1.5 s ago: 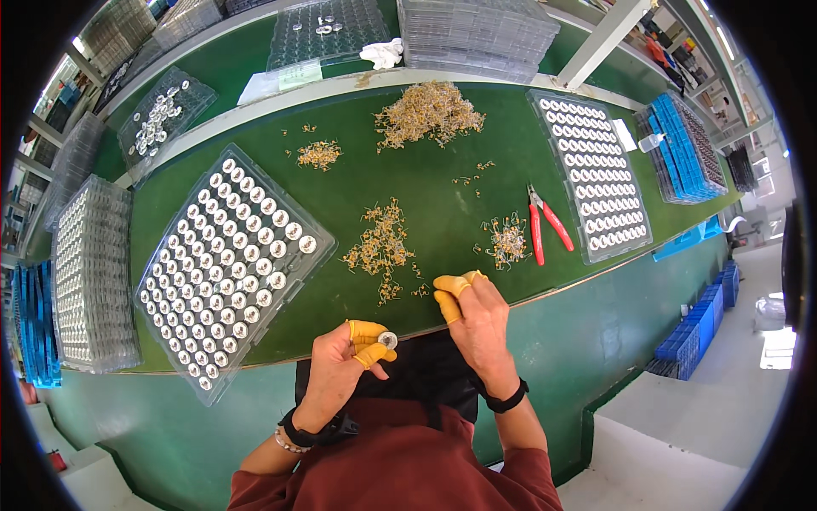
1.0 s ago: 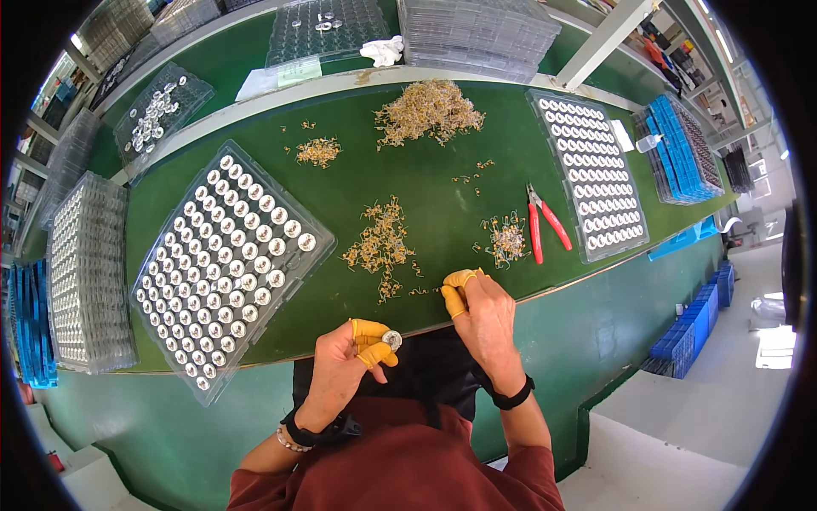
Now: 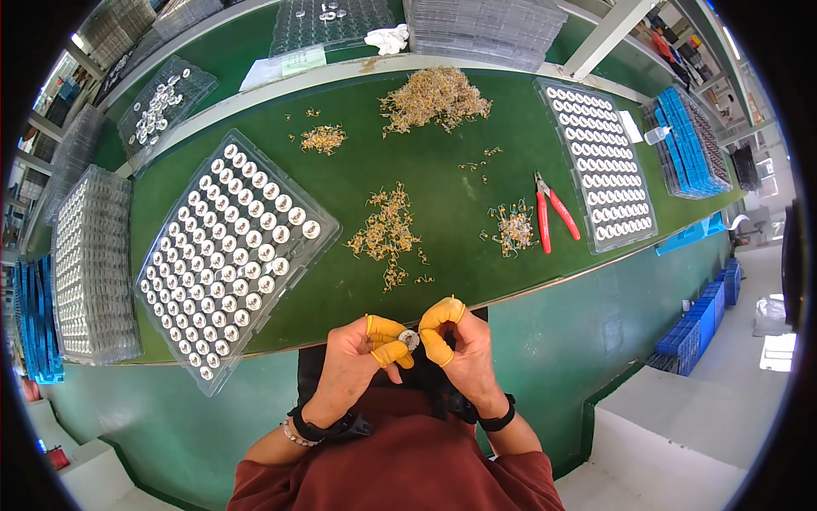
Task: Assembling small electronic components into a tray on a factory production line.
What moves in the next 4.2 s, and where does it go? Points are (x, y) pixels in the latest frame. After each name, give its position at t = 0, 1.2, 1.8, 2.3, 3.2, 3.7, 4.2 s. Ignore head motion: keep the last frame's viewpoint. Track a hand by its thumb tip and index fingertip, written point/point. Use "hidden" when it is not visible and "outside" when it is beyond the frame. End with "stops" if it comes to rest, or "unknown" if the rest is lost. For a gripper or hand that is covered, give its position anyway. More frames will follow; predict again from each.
round white disc component: (408, 340) (395, 334) (375, 316) (392, 323) (395, 336) (397, 338) (266, 270)
left hand: (404, 343)/(405, 333) (388, 339)/(389, 321) (369, 314)/(382, 298) (387, 327)/(389, 316) (391, 340)/(394, 330) (395, 343)/(393, 333) (265, 272)/(261, 265)
right hand: (423, 333)/(427, 327) (406, 337)/(416, 323) (449, 274)/(449, 262) (429, 288)/(435, 282) (407, 332)/(408, 326) (403, 339)/(407, 320) (431, 281)/(433, 275)

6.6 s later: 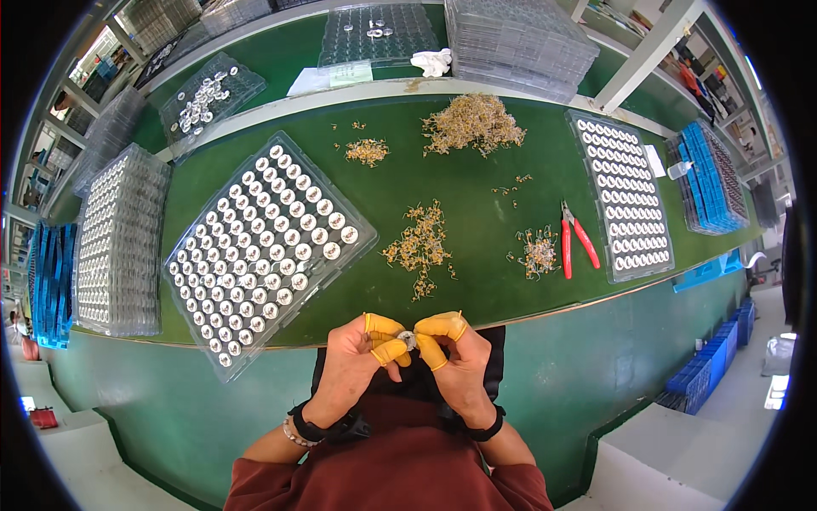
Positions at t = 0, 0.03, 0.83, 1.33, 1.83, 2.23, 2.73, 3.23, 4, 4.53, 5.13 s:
round white disc component: (407, 340) (407, 340) (399, 334) (393, 322) (412, 345) (413, 346) (410, 350) (406, 339) (304, 253) (314, 266) (314, 266)
left hand: (403, 342)/(404, 333) (403, 342)/(404, 333) (394, 341)/(396, 325) (390, 322)/(398, 307) (410, 350)/(409, 338) (411, 353)/(412, 340) (412, 359)/(411, 344) (402, 344)/(401, 335) (302, 250)/(297, 246) (301, 255)/(293, 250) (301, 257)/(297, 247)
right hand: (416, 339)/(421, 327) (417, 339)/(421, 327) (411, 337)/(421, 323) (459, 281)/(469, 278) (428, 345)/(429, 336) (424, 345)/(429, 336) (421, 354)/(422, 344) (425, 334)/(433, 318) (466, 271)/(472, 271) (472, 276)/(477, 274) (477, 289)/(481, 287)

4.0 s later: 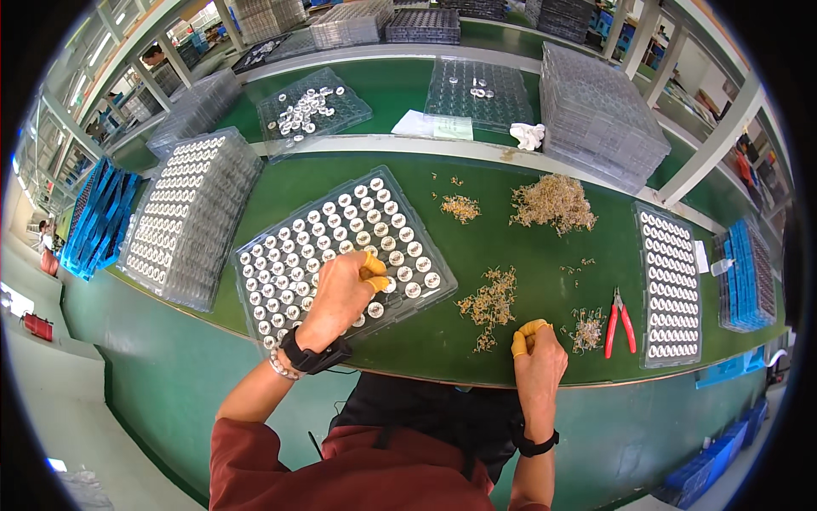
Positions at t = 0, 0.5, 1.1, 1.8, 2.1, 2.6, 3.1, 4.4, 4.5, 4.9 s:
round white disc component: (387, 283) (387, 283) (386, 286) (469, 380) (468, 379) (465, 381) (466, 383) (448, 368) (449, 367) (454, 374)
left hand: (382, 281)/(378, 275) (379, 285)/(372, 277) (381, 287)/(379, 277) (460, 380)/(464, 373) (459, 381)/(463, 373) (457, 382)/(461, 372) (456, 381)/(463, 376) (437, 366)/(451, 355) (439, 367)/(453, 356) (446, 374)/(458, 361)
right hand: (522, 334)/(527, 336) (525, 340)/(531, 339) (528, 353)/(532, 351) (473, 380)/(484, 374) (473, 380)/(485, 375) (471, 382)/(482, 377) (470, 383)/(483, 379) (493, 348)/(502, 339) (495, 348)/(501, 343) (527, 356)/(532, 347)

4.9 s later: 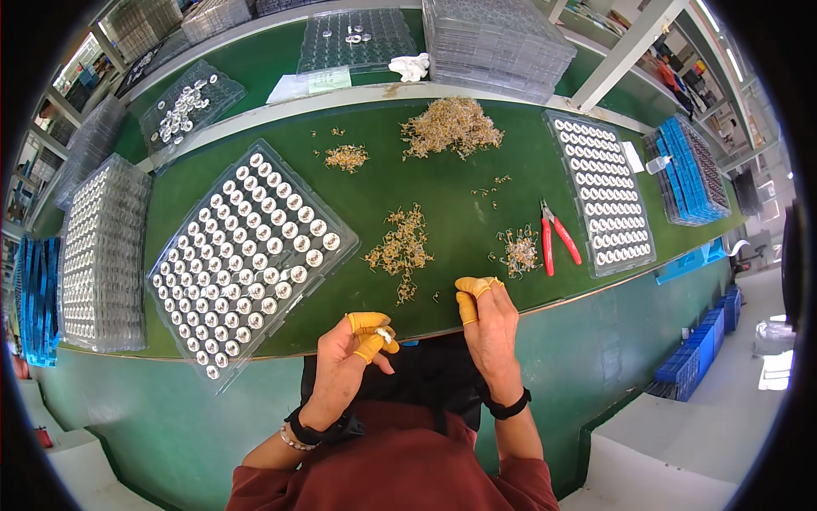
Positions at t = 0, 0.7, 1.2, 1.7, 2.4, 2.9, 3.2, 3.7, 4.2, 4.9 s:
round white disc component: (384, 335) (404, 350) (403, 355) (400, 354) (398, 354) (391, 354) (350, 328) (286, 259) (286, 263) (285, 269)
left hand: (378, 337)/(387, 319) (399, 353)/(400, 343) (399, 359)/(399, 350) (399, 361)/(395, 349) (396, 360)/(394, 349) (393, 362)/(385, 350) (343, 327)/(344, 321) (282, 257)/(275, 251) (283, 261)/(278, 253) (280, 267)/(281, 259)
right hand: (460, 294)/(462, 284) (423, 343)/(424, 335) (411, 351)/(418, 341) (407, 354)/(412, 346) (407, 354)/(410, 343) (395, 357)/(401, 347) (402, 342)/(404, 328) (419, 310)/(424, 300) (418, 303)/(424, 295) (427, 299)/(428, 291)

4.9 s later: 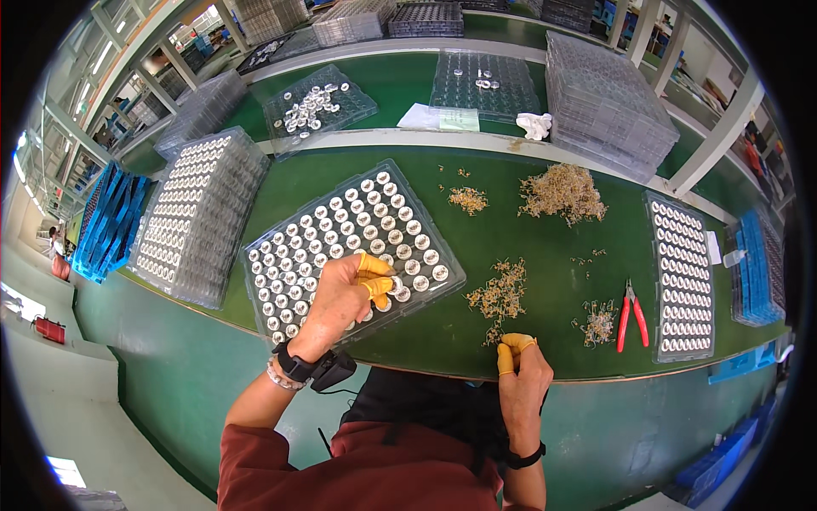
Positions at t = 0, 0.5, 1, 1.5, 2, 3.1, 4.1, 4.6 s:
round white disc component: (388, 261) (388, 261) (388, 261) (391, 262) (389, 282) (470, 379) (489, 389) (487, 391)
left hand: (387, 281)/(389, 275) (384, 270)/(383, 262) (381, 274)/(379, 265) (381, 259)/(380, 250) (373, 285)/(372, 273) (461, 381)/(465, 371) (479, 393)/(481, 383) (478, 396)/(480, 386)
right hand: (507, 347)/(511, 340) (506, 349)/(510, 342) (505, 350)/(510, 343) (505, 351)/(510, 345) (504, 345)/(513, 338) (538, 358)/(544, 348) (510, 387)/(511, 382) (494, 392)/(500, 386)

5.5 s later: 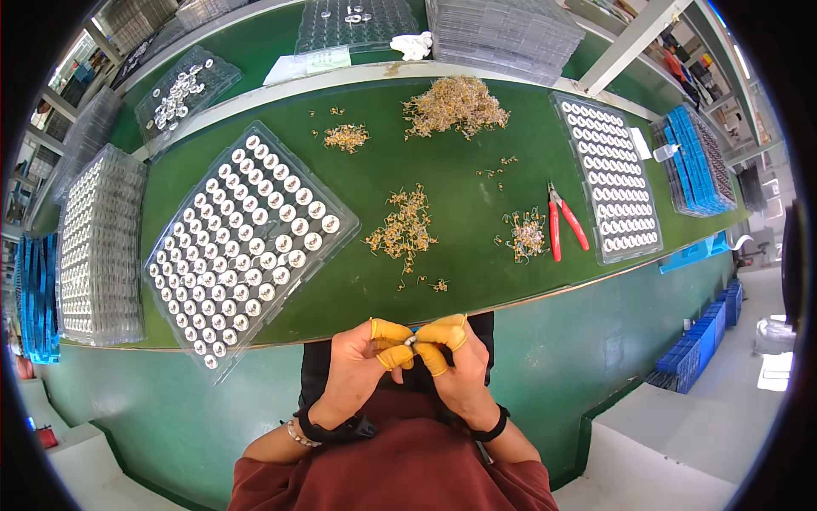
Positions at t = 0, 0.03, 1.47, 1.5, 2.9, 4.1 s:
round white disc component: (411, 341) (411, 341) (393, 328) (390, 325) (407, 333) (412, 346)
left hand: (409, 349)/(410, 336) (409, 349)/(410, 336) (389, 334)/(391, 317) (385, 329)/(389, 312) (403, 336)/(403, 325) (409, 350)/(407, 340)
right hand: (416, 343)/(425, 332) (416, 344)/(425, 331) (422, 328)/(428, 315) (429, 319)/(435, 304) (451, 301)/(453, 293) (418, 347)/(424, 338)

